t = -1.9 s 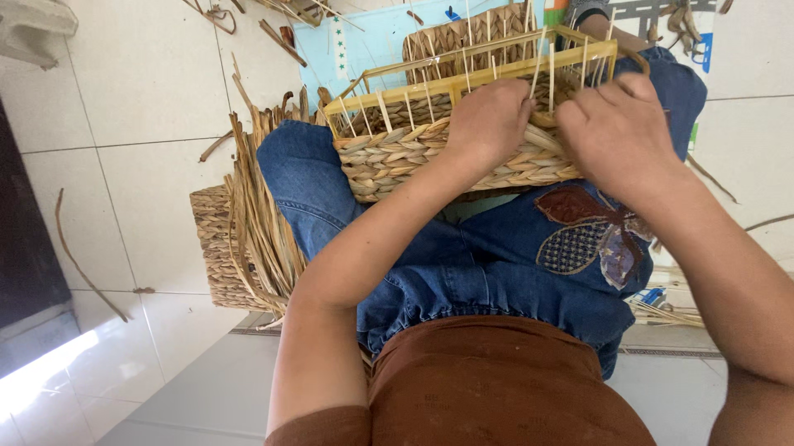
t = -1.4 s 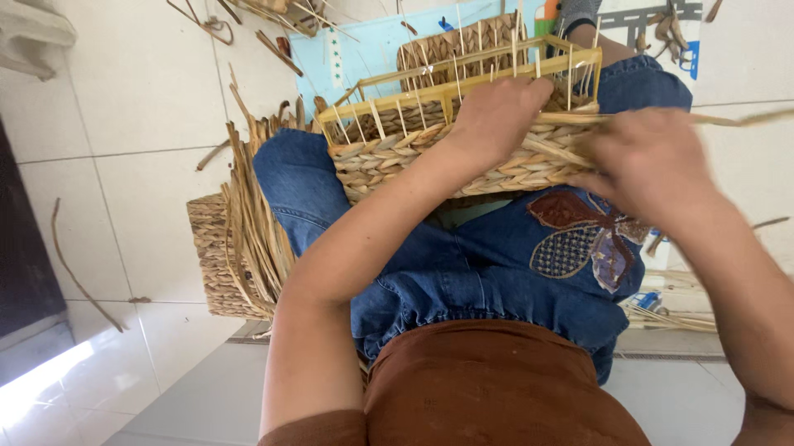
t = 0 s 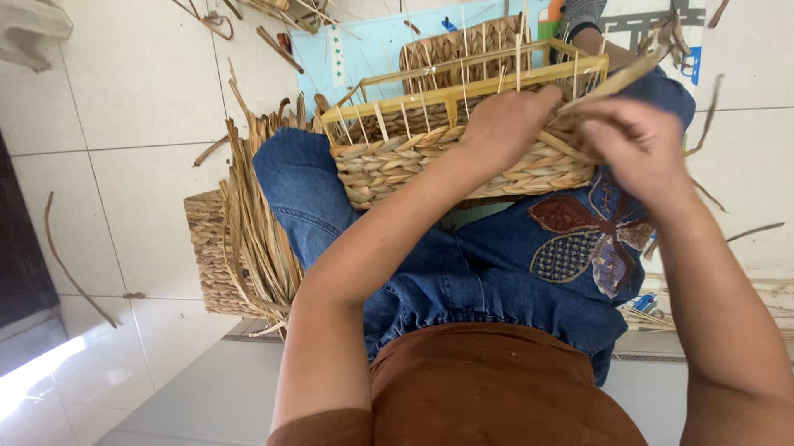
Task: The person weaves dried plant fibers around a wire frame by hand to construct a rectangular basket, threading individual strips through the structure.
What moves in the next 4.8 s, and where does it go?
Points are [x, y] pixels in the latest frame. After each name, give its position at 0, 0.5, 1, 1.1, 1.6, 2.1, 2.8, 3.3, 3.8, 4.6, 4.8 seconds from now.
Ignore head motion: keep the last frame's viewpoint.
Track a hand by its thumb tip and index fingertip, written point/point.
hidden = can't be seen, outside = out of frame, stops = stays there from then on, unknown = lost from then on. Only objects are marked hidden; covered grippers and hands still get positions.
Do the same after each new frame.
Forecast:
left hand: [543, 113]/[546, 110] [551, 108]/[540, 100] [572, 118]/[567, 112] [571, 112]/[565, 111] [572, 111]/[573, 99] [579, 101]/[575, 96] [591, 100]/[584, 93] [586, 112]/[578, 92] [586, 104]/[590, 90] stops
right hand: [586, 124]/[578, 120] [624, 137]/[645, 142] [622, 99]/[638, 100] [622, 97]/[631, 93] [586, 124]/[584, 132] [624, 116]/[632, 113] [604, 117]/[616, 112] [595, 87]/[606, 71] [611, 81]/[605, 68] [656, 70]/[642, 50] [629, 81]/[641, 72]

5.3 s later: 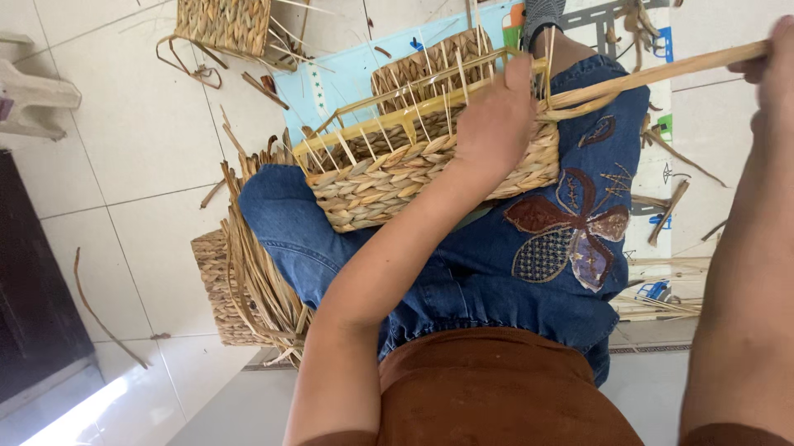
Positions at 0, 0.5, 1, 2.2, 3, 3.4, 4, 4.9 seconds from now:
rectangular woven basket with wire frame: [424, 149] [419, 138] [419, 141] [449, 194] [462, 197] [458, 198] [441, 190] [441, 190]
broad dried fiber strip: [658, 74] [667, 65] [592, 105] [450, 285] [440, 310] [437, 350] [440, 341] [440, 341]
thin dried fiber strip: hidden hidden [605, 78] [448, 232] [423, 237] [432, 282] [453, 278] [453, 278]
left hand: [531, 103]/[527, 75] [566, 77]/[577, 71] [565, 91]/[598, 76] [386, 269]/[379, 264] [390, 257]/[385, 246] [384, 270]/[386, 257] [290, 259]/[282, 261] [326, 314]/[331, 305]
right hand: [776, 29]/[752, 44] [619, 118]/[627, 99] [614, 91]/[636, 77] [511, 188]/[530, 187] [508, 338]/[498, 321] [449, 277]/[438, 254] [532, 285]/[519, 277] [545, 240]/[539, 216]

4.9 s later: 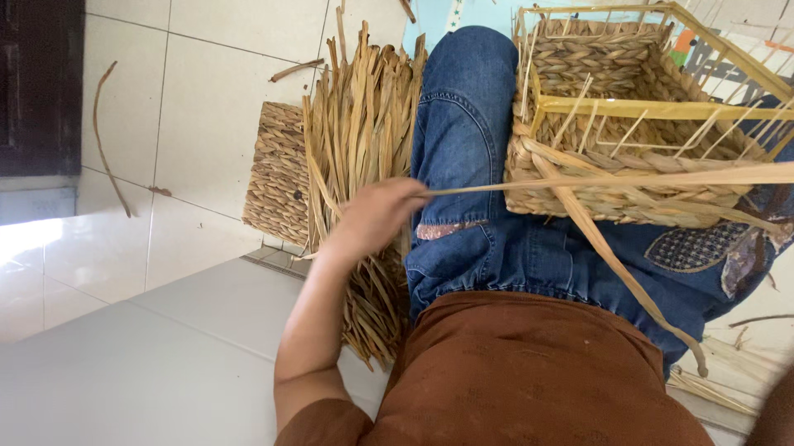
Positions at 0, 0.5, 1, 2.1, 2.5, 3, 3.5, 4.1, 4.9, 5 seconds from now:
rectangular woven basket with wire frame: [639, 124] [644, 131] [653, 124] [653, 125] [650, 126] [652, 127] [655, 125] [659, 126] [649, 130] [651, 126]
dried fiber strip with dark end: [645, 180] [689, 187] [743, 196] stops
broad dried fiber strip: [614, 260] [616, 265] [623, 261] [667, 234] [671, 238] [668, 242] [665, 246] [667, 269] [602, 281] [607, 282]
thin dried fiber strip: [658, 201] [637, 199] [557, 292] [537, 293] [541, 297] [548, 298] [566, 304] [733, 235] [685, 178] [698, 202]
left hand: [423, 205]/[427, 201] [536, 191]/[548, 159] [511, 243]/[523, 240] [522, 137]/[528, 124] [532, 140]/[533, 129] [523, 140]/[525, 130] [530, 153]/[530, 146] [553, 141]/[571, 132] [548, 154]/[553, 150] [550, 159]/[552, 153]

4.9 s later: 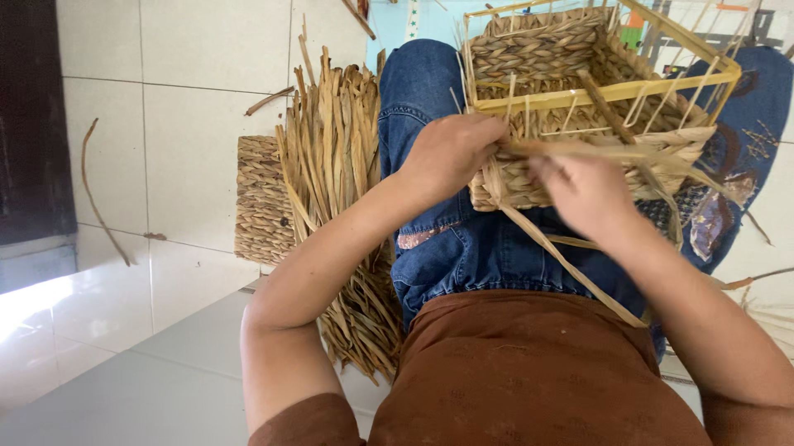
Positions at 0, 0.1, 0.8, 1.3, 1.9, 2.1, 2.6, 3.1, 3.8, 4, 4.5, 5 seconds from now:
dried fiber strip with dark end: [645, 171] [645, 171] [645, 171] [645, 171] [675, 126] [661, 145] [659, 145] [697, 141] [642, 168] [662, 165] [637, 167] [656, 76]
broad dried fiber strip: [564, 263] [566, 263] [563, 268] [507, 205] [670, 134] [672, 118] [676, 125] hidden hidden hidden hidden hidden
thin dried fiber strip: [620, 152] [631, 174] [690, 122] [626, 194] [673, 211] [657, 214] [621, 222] [592, 229] hidden hidden hidden hidden
left hand: [494, 145]/[497, 141] [494, 150]/[494, 145] [484, 155]/[491, 147] [497, 153]/[510, 136] [504, 153]/[505, 143] [510, 159]/[511, 148] [512, 149]/[521, 132] [512, 150]/[511, 144] [522, 140]/[530, 134] [525, 138]/[533, 130] [530, 140]/[532, 127] [535, 149]/[529, 131]
right hand: [517, 175]/[514, 170] [523, 149]/[509, 128] [559, 150]/[567, 143] [510, 232]/[534, 186] [587, 247]/[589, 224] [542, 202]/[540, 181] [527, 189]/[524, 175] [570, 153]/[581, 145] [556, 189]/[560, 185] [551, 174]/[563, 160] [575, 184]/[589, 181] [575, 170]/[588, 156]

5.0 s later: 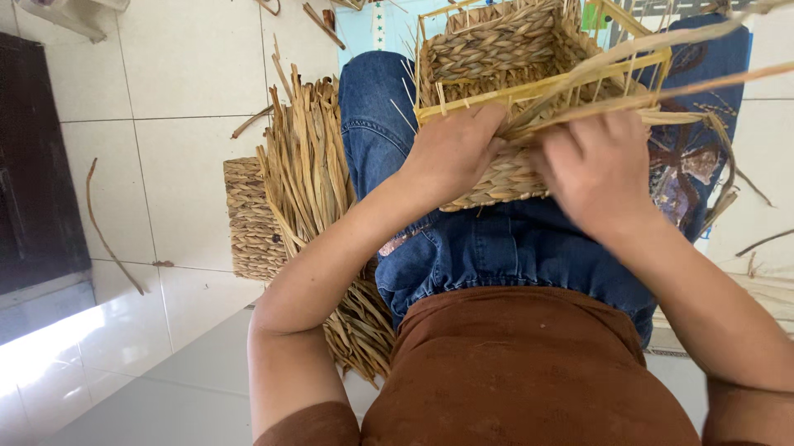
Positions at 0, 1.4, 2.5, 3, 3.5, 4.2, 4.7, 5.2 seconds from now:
dried fiber strip with dark end: [608, 59] [666, 144] [627, 87] [641, 152] [599, 266] [591, 234] [591, 234] [520, 239]
broad dried fiber strip: hidden hidden hidden hidden [651, 235] [654, 234] [666, 225] [558, 213]
left hand: [502, 146]/[493, 129] [510, 137]/[502, 131] [529, 132]/[528, 124] [512, 149]/[523, 130] [508, 117]/[514, 115] [496, 152]/[502, 151] [488, 139]/[490, 143] [471, 100]/[489, 94]
right hand: [540, 165]/[550, 150] [544, 148]/[550, 131] [539, 150]/[558, 139] [538, 152]/[543, 142] [519, 180]/[511, 155] [509, 173]/[512, 163] [507, 183]/[516, 165] [524, 194]/[529, 165]

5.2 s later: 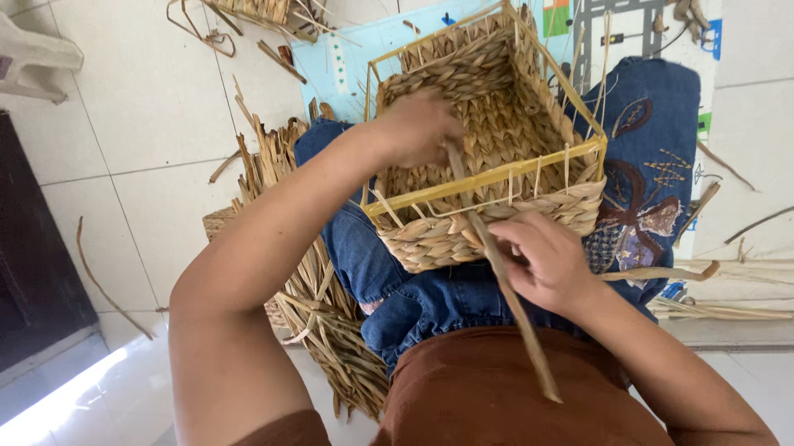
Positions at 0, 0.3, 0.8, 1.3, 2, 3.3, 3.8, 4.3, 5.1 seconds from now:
rectangular woven basket with wire frame: [484, 146] [482, 147] [477, 152] [475, 153] [467, 162] [457, 172] [457, 164] stops
dried fiber strip with dark end: [502, 279] [396, 105] [418, 97] [475, 70] [469, 73] [603, 207] [602, 276] [644, 135] [541, 175]
broad dried fiber strip: [639, 274] [639, 274] [639, 274] [639, 274] [639, 274] [542, 273] [517, 204] [549, 138] [542, 202]
left hand: [436, 142]/[454, 134] [362, 22]/[363, 30] [472, 175]/[452, 174] [526, 155]/[526, 166] [516, 140]/[523, 151] [473, 204]/[477, 193] [480, 200]/[484, 186] [472, 190]/[475, 179] [482, 183]/[478, 171]
right hand: [494, 249]/[494, 226] [539, 235]/[544, 219] [540, 227]/[546, 215] [545, 198]/[536, 164] [532, 194]/[531, 186] unknown

